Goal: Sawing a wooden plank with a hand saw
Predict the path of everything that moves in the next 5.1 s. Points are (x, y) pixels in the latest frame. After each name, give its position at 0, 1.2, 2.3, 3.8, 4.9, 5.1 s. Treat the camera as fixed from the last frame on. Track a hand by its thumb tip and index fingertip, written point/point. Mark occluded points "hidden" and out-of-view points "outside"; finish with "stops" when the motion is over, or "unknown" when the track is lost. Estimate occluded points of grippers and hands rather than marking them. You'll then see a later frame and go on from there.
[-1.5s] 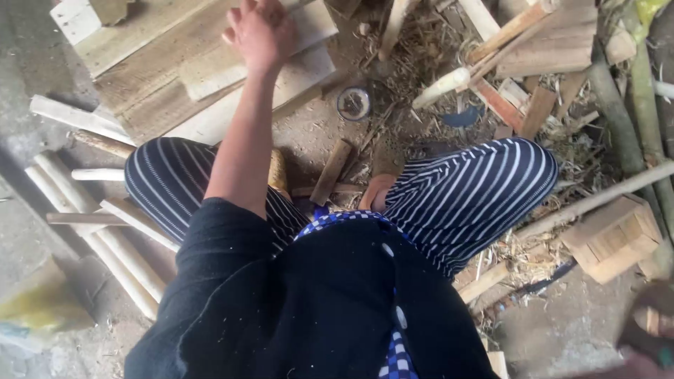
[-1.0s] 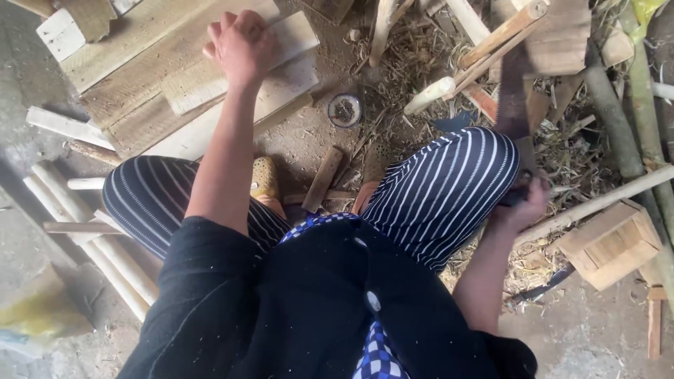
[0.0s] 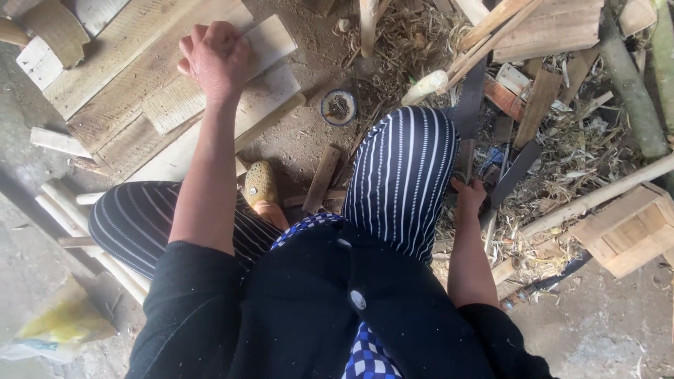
hand saw with wooden handle: (470, 105) (567, 166) (289, 95) (273, 81) (273, 77) (272, 75)
left hand: (241, 44)/(240, 40) (234, 47)/(238, 40) (241, 45)/(239, 44) (244, 63)/(237, 30) (262, 55)/(243, 23) (265, 56)/(244, 19)
right hand: (454, 180)/(462, 178) (595, 202)/(571, 178) (328, 175)/(336, 175) (322, 165)/(337, 179) (330, 166)/(337, 177) (328, 163)/(333, 172)

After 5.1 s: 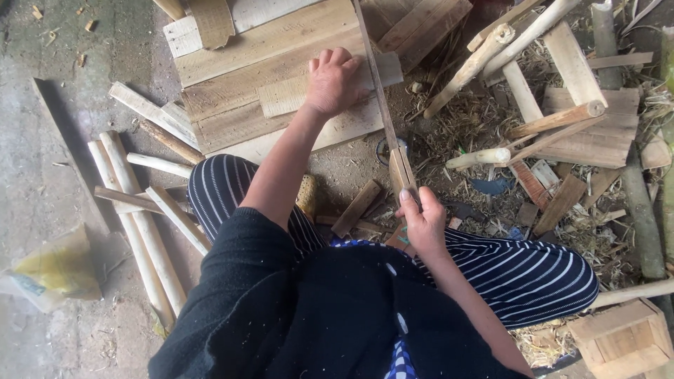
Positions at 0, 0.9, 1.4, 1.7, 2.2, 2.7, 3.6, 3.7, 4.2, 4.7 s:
hand saw with wooden handle: (383, 108) (385, 111) (387, 112) (383, 102) (391, 132) (390, 126) (391, 133) (391, 134) (391, 128) (387, 121)
right hand: (405, 193)/(404, 202) (403, 199)/(404, 212) (405, 198)/(402, 206) (400, 187)/(400, 199) (411, 219)/(410, 233) (411, 214)/(409, 226) (412, 218)/(415, 236) (412, 218)/(414, 235) (410, 216)/(412, 232) (406, 204)/(404, 217)

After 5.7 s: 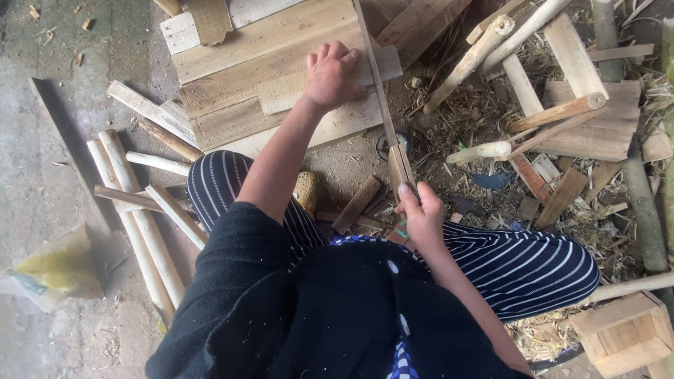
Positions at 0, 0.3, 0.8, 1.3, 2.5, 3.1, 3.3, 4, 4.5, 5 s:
hand saw with wooden handle: (382, 105) (388, 129) (383, 110) (392, 139) (390, 133) (385, 115) (381, 97) (382, 103) (390, 133) (387, 126)
left hand: (363, 88)/(360, 53) (362, 86)/(359, 53) (358, 86)/(360, 52) (356, 84)/(358, 55) (362, 87)/(358, 53) (358, 85)/(359, 55) (348, 82)/(359, 54) (351, 84)/(359, 54) (361, 87)/(359, 53) (356, 85)/(358, 51)
right hand: (403, 188)/(405, 204) (408, 213)/(405, 225) (404, 195)/(408, 213) (415, 226)/(416, 242) (412, 219)/(414, 236) (404, 195)/(403, 208) (398, 175)/(402, 192) (401, 184)/(398, 196) (410, 217)/(410, 233) (405, 210)/(403, 220)

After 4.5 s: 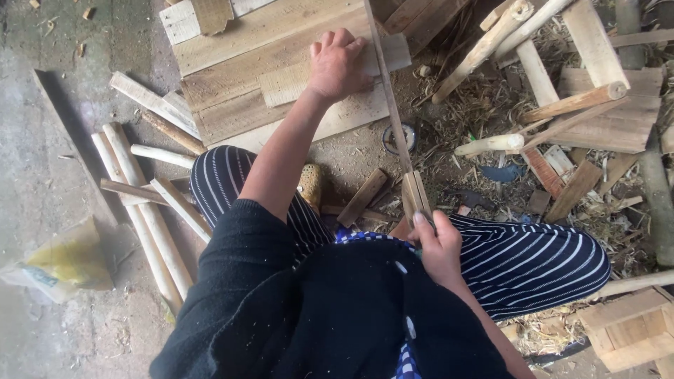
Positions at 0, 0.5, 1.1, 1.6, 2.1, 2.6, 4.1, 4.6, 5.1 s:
hand saw with wooden handle: (397, 128) (394, 121) (388, 91) (391, 100) (396, 124) (396, 122) (407, 99) (392, 100) (390, 103)
right hand: (417, 215)/(417, 231) (413, 208)/(410, 217) (408, 176)/(408, 192) (409, 185)/(411, 203) (419, 214)/(420, 232) (415, 206)/(415, 224) (422, 192)/(419, 198) (413, 189)/(412, 203) (414, 189)/(407, 196)

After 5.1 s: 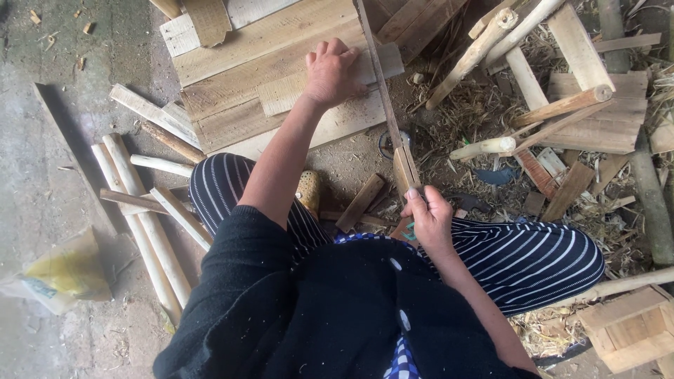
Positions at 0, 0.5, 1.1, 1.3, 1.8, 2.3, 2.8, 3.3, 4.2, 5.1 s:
hand saw with wooden handle: (388, 107) (384, 99) (384, 98) (383, 91) (396, 138) (392, 118) (391, 119) (389, 98) (392, 122) (391, 128)
right hand: (413, 190)/(406, 198) (405, 181)/(412, 201) (405, 183)/(405, 198) (405, 175)/(406, 193) (418, 225)/(426, 244) (415, 205)/(414, 220) (411, 203)/(418, 222) (406, 177)/(413, 197) (415, 205)/(421, 224) (413, 211)/(419, 230)

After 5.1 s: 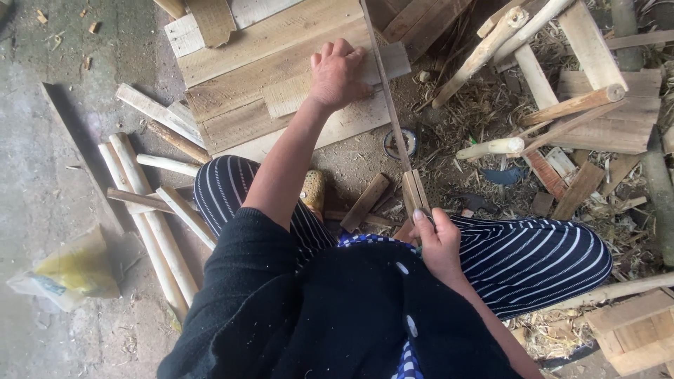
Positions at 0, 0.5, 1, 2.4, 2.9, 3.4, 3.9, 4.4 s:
short pale wooden plank: (337, 80) (336, 77) (336, 77) (326, 63) (355, 85) (361, 111) (400, 106) (401, 127)
hand saw with wooden handle: (397, 130) (389, 93) (386, 87) (444, 176) (401, 182) (467, 194) (436, 197) (437, 193)
left hand: (371, 89)/(365, 49) (366, 85)/(366, 49) (355, 80)/(366, 50) (359, 72)/(349, 39) (388, 51)/(396, 60) (387, 77)/(393, 80) (422, 119)/(416, 90) (425, 149)/(422, 96)
right hand: (418, 213)/(425, 232) (409, 179)/(413, 198) (407, 169)/(406, 183) (460, 247)/(455, 248) (406, 225)/(423, 237) (457, 244)/(474, 257) (414, 252)/(435, 264) (420, 243)/(438, 260)

